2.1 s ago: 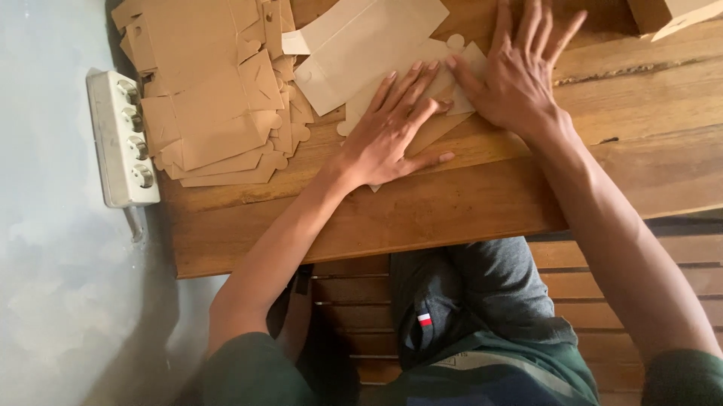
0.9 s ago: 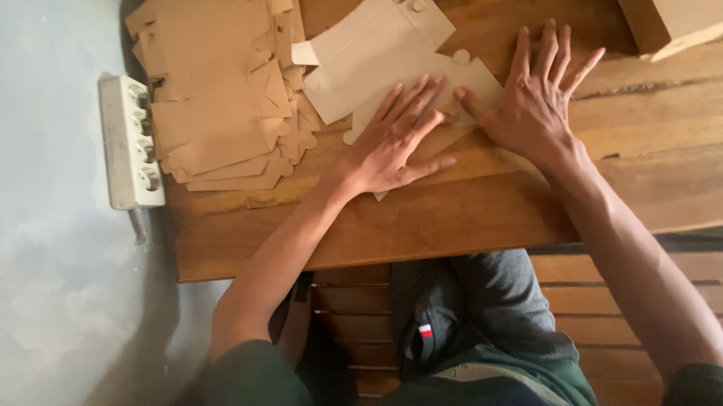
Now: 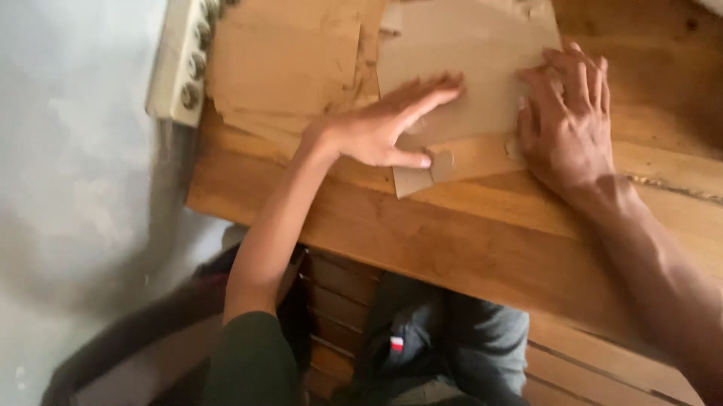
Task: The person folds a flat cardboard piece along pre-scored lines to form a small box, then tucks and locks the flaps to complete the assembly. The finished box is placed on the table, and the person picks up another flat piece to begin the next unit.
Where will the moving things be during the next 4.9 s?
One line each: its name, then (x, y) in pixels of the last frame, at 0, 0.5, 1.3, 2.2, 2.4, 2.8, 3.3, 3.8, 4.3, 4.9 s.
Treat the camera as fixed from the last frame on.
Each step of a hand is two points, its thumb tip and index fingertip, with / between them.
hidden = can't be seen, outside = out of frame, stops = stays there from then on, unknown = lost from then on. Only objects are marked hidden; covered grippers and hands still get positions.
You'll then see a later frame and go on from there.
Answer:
die-cut cardboard box blank: (469, 77) (479, 89) (484, 97) (485, 95) stops
left hand: (430, 166)/(463, 92) (443, 170)/(431, 104) (423, 146)/(398, 102) (426, 163)/(404, 119) (421, 154)/(404, 111) (427, 194)/(407, 151) (423, 158)/(403, 115) (426, 170)/(413, 118) (429, 173)/(406, 128) (428, 161)/(404, 118)
right hand: (534, 109)/(525, 79) (496, 158)/(456, 160) (477, 174)/(446, 162) (471, 173)/(447, 161) stops

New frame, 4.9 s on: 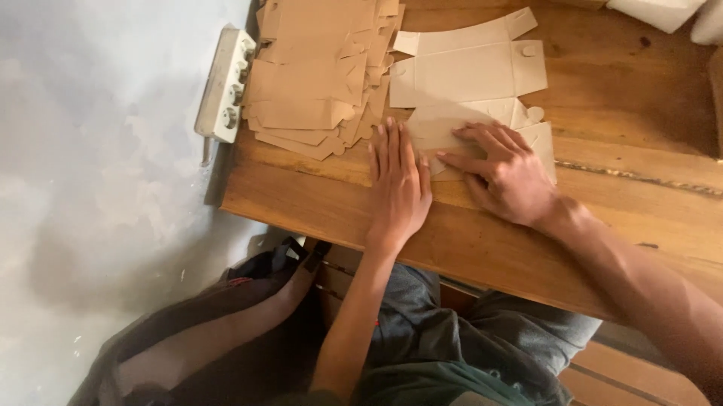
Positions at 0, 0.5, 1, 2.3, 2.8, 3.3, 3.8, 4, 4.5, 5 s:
die-cut cardboard box blank: (469, 99) (469, 98) (469, 100) (469, 101) (469, 100) (470, 101) (473, 99) (472, 101) (481, 107) (487, 108)
left hand: (424, 160)/(403, 126) (427, 173)/(400, 139) (422, 150)/(392, 121) (422, 150)/(392, 118) (425, 171)/(393, 138) (424, 158)/(386, 127) (438, 166)/(399, 128) (458, 182)/(420, 145) (441, 193)/(449, 190) (508, 200)/(524, 191)
right hand: (467, 170)/(446, 159) (467, 171)/(446, 157) (469, 171)/(446, 158) (469, 170)/(446, 160) (467, 170)/(446, 158) (467, 171)/(447, 159) (467, 172)/(449, 160) (489, 178)/(485, 144) (552, 153)/(543, 159) (618, 95)/(586, 82)

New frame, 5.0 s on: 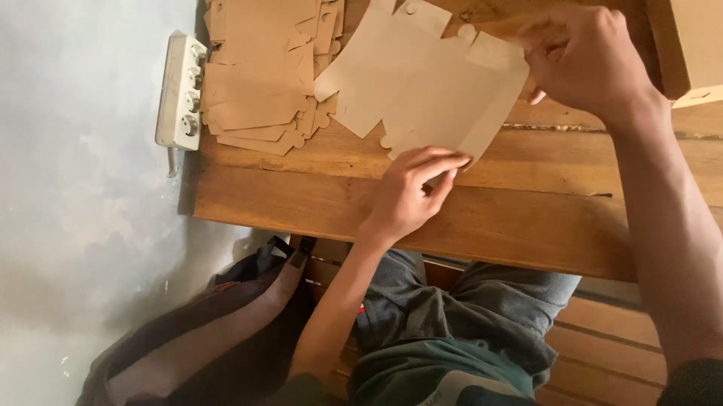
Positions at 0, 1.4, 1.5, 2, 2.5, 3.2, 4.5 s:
die-cut cardboard box blank: (424, 81) (430, 56) (429, 51) (439, 39) (439, 37) (436, 46) (432, 45)
left hand: (455, 170)/(468, 159) (490, 78)/(492, 71) (487, 76)/(488, 70) (474, 107)/(481, 74) (459, 54)/(468, 57) (468, 63)/(481, 65) (476, 71)/(481, 71)
right hand: (546, 51)/(517, 43) (500, 89)/(499, 70) (496, 80)/(502, 72) (534, 21)/(542, 25) (530, 38)/(541, 31) (509, 70)/(510, 38) (498, 85)/(498, 73)

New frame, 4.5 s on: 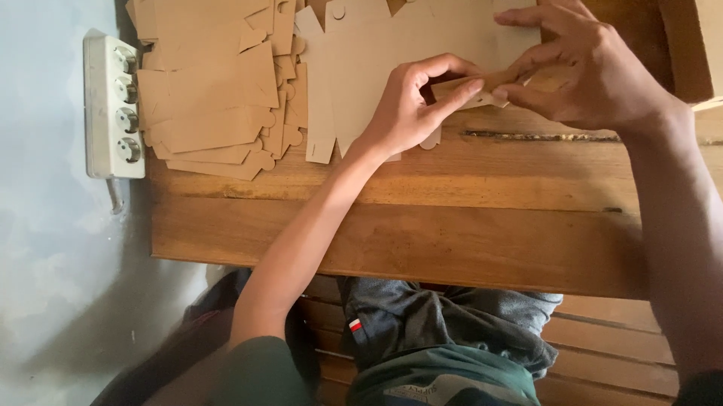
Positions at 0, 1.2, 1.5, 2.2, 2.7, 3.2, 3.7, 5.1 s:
die-cut cardboard box blank: (424, 51) (419, 52) (430, 56) (423, 80) (429, 75) (444, 71) (444, 77) (421, 88)
left hand: (481, 87)/(484, 83) (485, 93)/(482, 95) (437, 75)/(439, 63) (395, 173)/(392, 148) (404, 136)/(407, 141) (462, 126)/(458, 121) (460, 121)/(463, 59) (449, 109)/(450, 80)
right hand: (501, 95)/(501, 80) (493, 105)/(500, 92) (498, 105)/(503, 86) (512, 100)/(508, 73) (495, 120)/(499, 110) (491, 104)/(491, 93) (484, 100)/(479, 88) (471, 96)/(467, 94)

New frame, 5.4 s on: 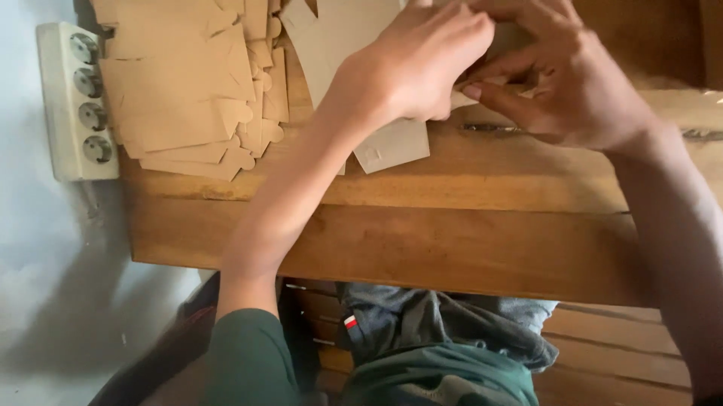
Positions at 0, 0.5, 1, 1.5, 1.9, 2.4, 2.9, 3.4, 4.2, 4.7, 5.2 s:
die-cut cardboard box blank: (401, 68) (399, 64) (411, 53) (425, 41) (438, 30) (448, 32) (442, 75) (445, 96) (426, 42) (480, 63) (496, 63)
left hand: (435, 86)/(447, 83) (434, 80)/(459, 67) (450, 83)/(443, 79) (487, 86)/(457, 64) (483, 73)/(469, 72) (501, 81)/(492, 71) (487, 143)/(476, 146) (437, 165)/(448, 182) (357, 76)/(336, 91) outside (388, 142)/(391, 108)
right hand: (466, 91)/(469, 84) (466, 91)/(480, 81) (489, 78)/(480, 73) (512, 69)/(506, 45) (521, 40)/(537, 40) (519, 40)/(530, 50) outside/(642, 4) outside (495, 84)/(481, 56) (439, 150)/(436, 164) (429, 129)/(426, 119)

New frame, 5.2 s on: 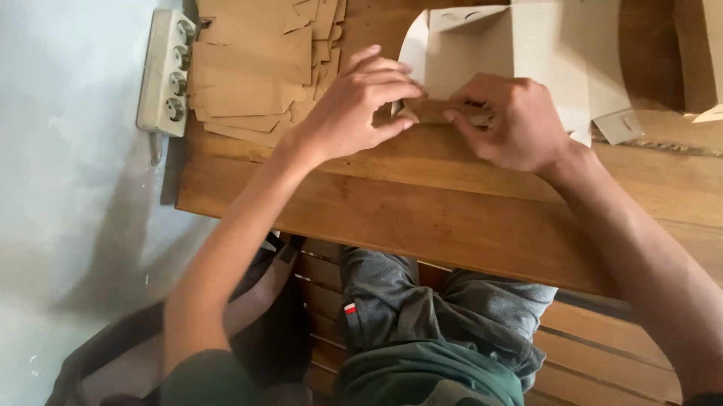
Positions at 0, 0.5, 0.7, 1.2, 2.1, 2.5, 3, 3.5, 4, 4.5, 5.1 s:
die-cut cardboard box blank: (508, 65) (511, 62) (517, 62) (525, 59) (525, 58) (529, 59) (515, 54) (527, 40) (508, 61) (501, 66) (500, 69)
left hand: (415, 125)/(421, 97) (423, 117)/(417, 118) (430, 117)/(420, 121) (444, 97)/(432, 78) (451, 108)/(422, 111) (454, 114)/(427, 120) (457, 100)/(435, 109) (453, 72)/(430, 90) (461, 93)/(460, 94) (461, 91)/(461, 101) (461, 92)/(466, 99)
right hand: (450, 113)/(449, 106) (459, 92)/(466, 111) (458, 96)/(460, 111) (464, 90)/(466, 105) (461, 94)/(460, 102) (464, 94)/(459, 98) (535, 53)/(512, 46) (529, 46)/(535, 47) (492, 89)/(506, 80) (475, 100)/(484, 88) (476, 98)/(488, 91)

